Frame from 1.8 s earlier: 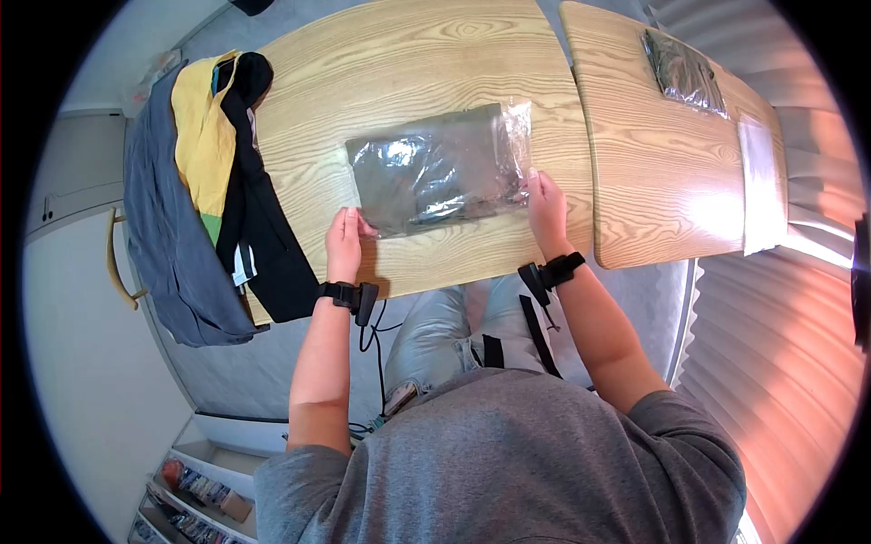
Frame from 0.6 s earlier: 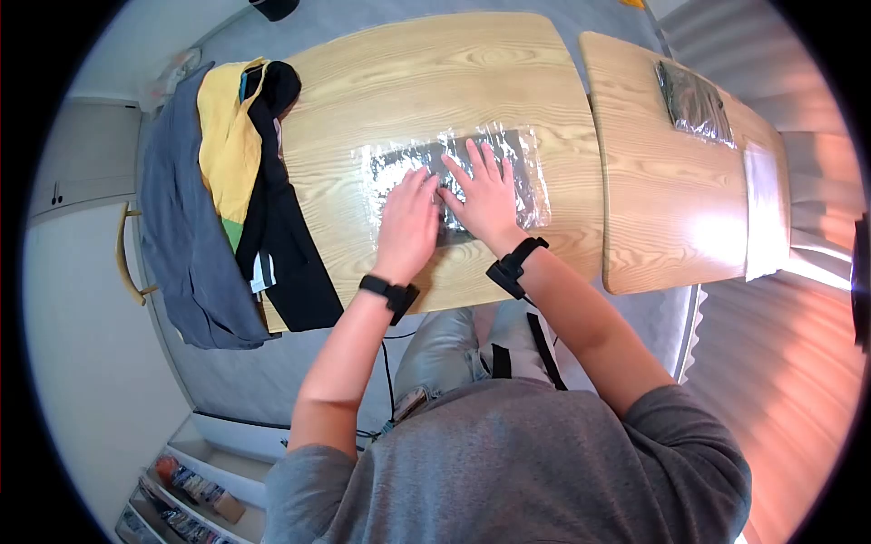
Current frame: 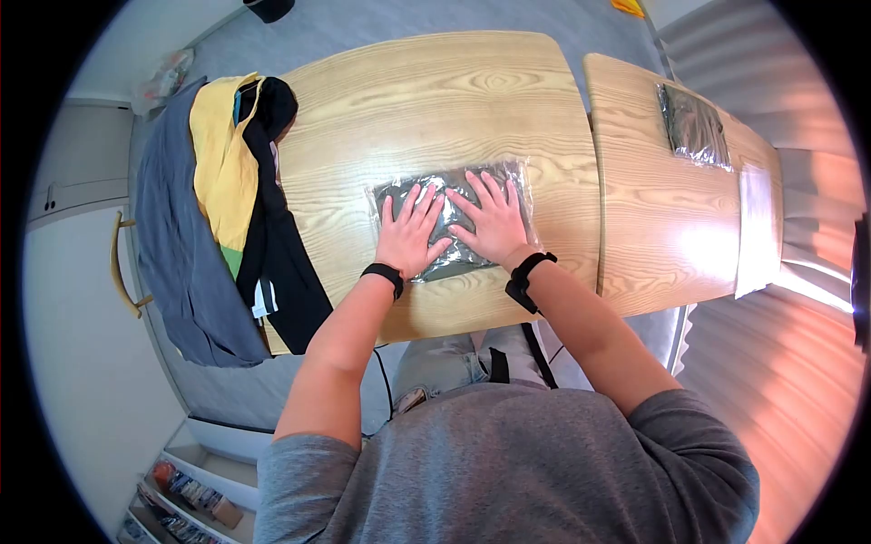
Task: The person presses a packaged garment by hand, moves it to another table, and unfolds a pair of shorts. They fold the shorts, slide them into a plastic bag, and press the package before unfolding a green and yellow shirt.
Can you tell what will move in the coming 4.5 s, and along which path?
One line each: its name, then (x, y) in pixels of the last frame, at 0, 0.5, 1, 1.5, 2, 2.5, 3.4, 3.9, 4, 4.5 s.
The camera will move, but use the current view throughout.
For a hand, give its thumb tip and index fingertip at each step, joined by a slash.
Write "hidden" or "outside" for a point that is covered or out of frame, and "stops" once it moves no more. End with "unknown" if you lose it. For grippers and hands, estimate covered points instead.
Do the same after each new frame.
olive garment in clear plastic bag: (452, 220) (452, 220) (452, 220) (452, 220) (452, 220) (455, 212) (448, 246) (441, 246) (445, 244) (460, 236)

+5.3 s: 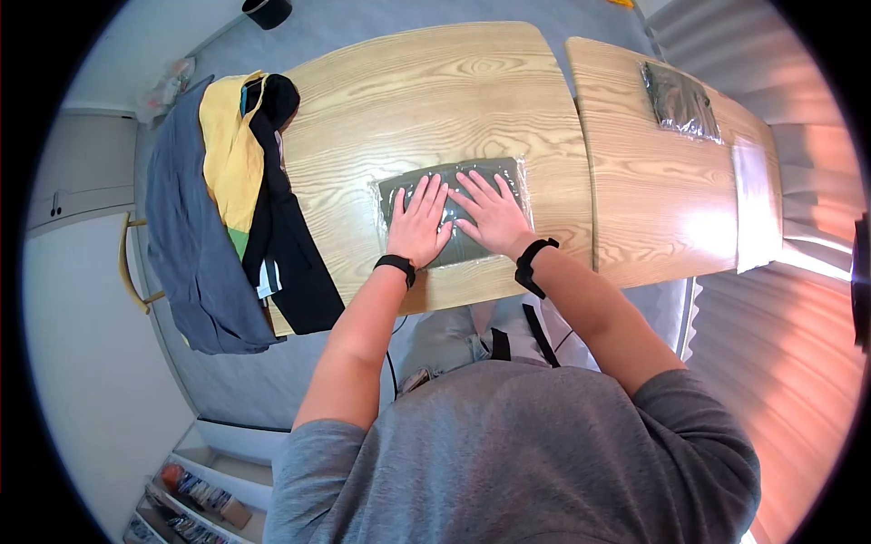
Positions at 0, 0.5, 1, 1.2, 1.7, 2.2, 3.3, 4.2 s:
left hand: (450, 219)/(444, 181) (448, 218)/(443, 180) (447, 215)/(443, 178) (440, 216)/(439, 179) (433, 223)/(428, 188) (434, 223)/(429, 187) (429, 215)/(428, 180) (409, 238)/(389, 238)

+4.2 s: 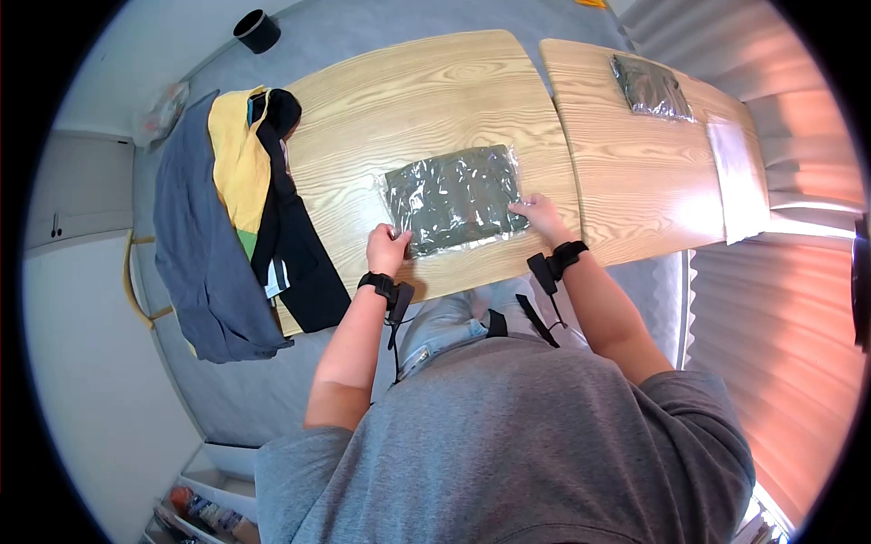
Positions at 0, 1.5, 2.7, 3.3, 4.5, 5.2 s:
olive garment in clear plastic bag: (453, 200) (657, 83) stops
dark gray trousers: (197, 248) (197, 248) (197, 248) (199, 258) (445, 194) (508, 221)
left hand: (409, 229)/(391, 232) (532, 207)/(537, 216) (316, 257)/(314, 258) (254, 278)/(243, 285) (387, 147)/(378, 139) (475, 110)/(456, 100)
right hand: (509, 205)/(518, 201) (681, 96)/(678, 96) (637, 174)/(630, 174) (645, 203)/(638, 202) (525, 231)/(525, 221) (565, 310)/(562, 305)

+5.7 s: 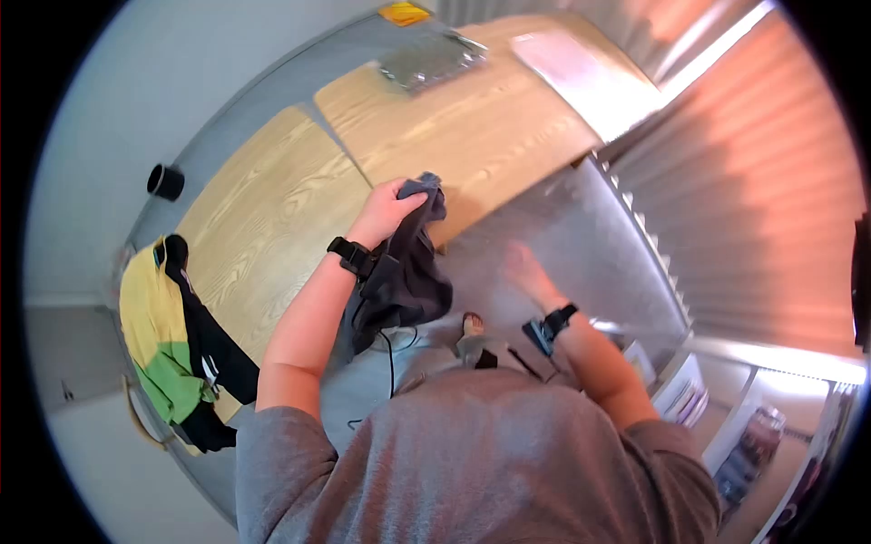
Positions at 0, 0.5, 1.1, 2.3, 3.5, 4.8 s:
dark gray trousers: (406, 272) (589, 281) (608, 274) (661, 320) (649, 310) (663, 329)
left hand: (424, 195)/(426, 193) (552, 229)/(556, 209) (530, 157)/(553, 130) (589, 196)/(586, 189) (586, 181)/(565, 161) (595, 227)/(588, 215)
right hand: (497, 268)/(508, 239) (607, 278)/(603, 260) (698, 240)/(690, 220) (721, 298)/(719, 295) (689, 292)/(694, 284) (684, 306)/(679, 300)

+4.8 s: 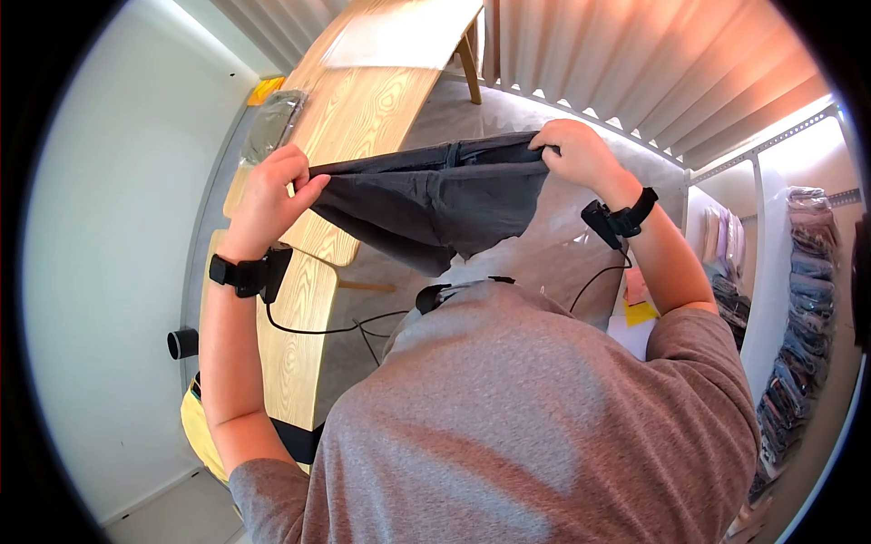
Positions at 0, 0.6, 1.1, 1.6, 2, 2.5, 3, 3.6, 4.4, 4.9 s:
dark gray trousers: (438, 197) (426, 208) (412, 185) (391, 185) (401, 192) (422, 202) (412, 187) (389, 222) (359, 215) (347, 200)
left hand: (319, 178)/(291, 182) (314, 196)/(282, 195) (287, 180)/(279, 185) (278, 179)/(270, 187) (363, 123)/(351, 131) (375, 125)/(394, 133) (385, 170)/(368, 132) (356, 184)/(357, 168) (313, 186)/(315, 163) (284, 165)/(277, 152)
right hand: (548, 145)/(538, 145) (531, 150)/(535, 150) (509, 108)/(506, 89) (501, 110)/(480, 96) (400, 124)/(395, 111) (389, 147)/(398, 110) (412, 156)/(396, 127) (396, 160)/(391, 143) (353, 158)/(356, 152) (450, 179)/(446, 170)

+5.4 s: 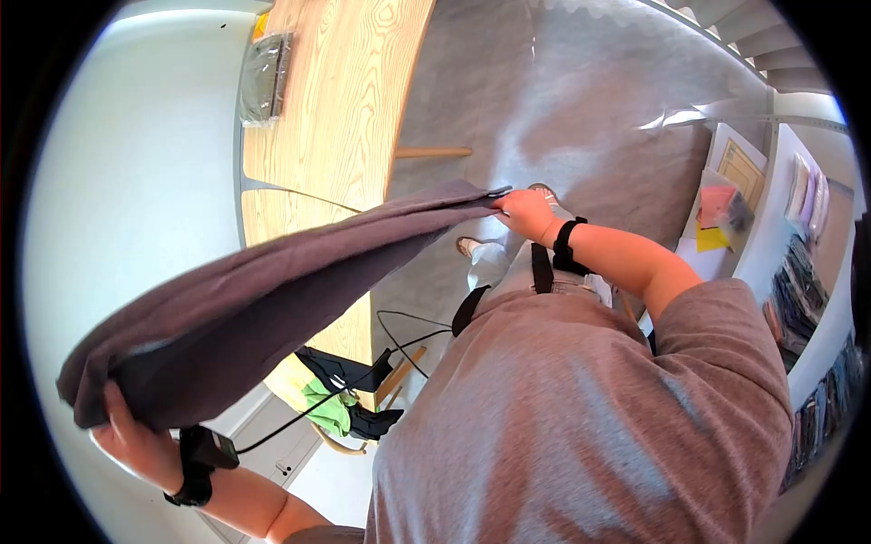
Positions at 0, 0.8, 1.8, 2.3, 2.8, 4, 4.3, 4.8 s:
dark gray trousers: (279, 292) (298, 345) (298, 287) (319, 248) (363, 217) (334, 219) (325, 231) (292, 264)
left hand: (99, 375)/(94, 353) (138, 506)/(117, 494) (299, 379)/(299, 374) (308, 334)/(311, 337) (312, 340)/(318, 346) (338, 344)/(337, 350) (336, 343)/(334, 350) (286, 320)/(283, 319)
right hand: (496, 211)/(496, 204) (512, 155)/(503, 146) (278, 81)/(284, 67) (284, 117)/(287, 106) (313, 76)/(317, 61) (373, 105)/(376, 102) (363, 96)/(367, 84) (280, 266)/(283, 261)

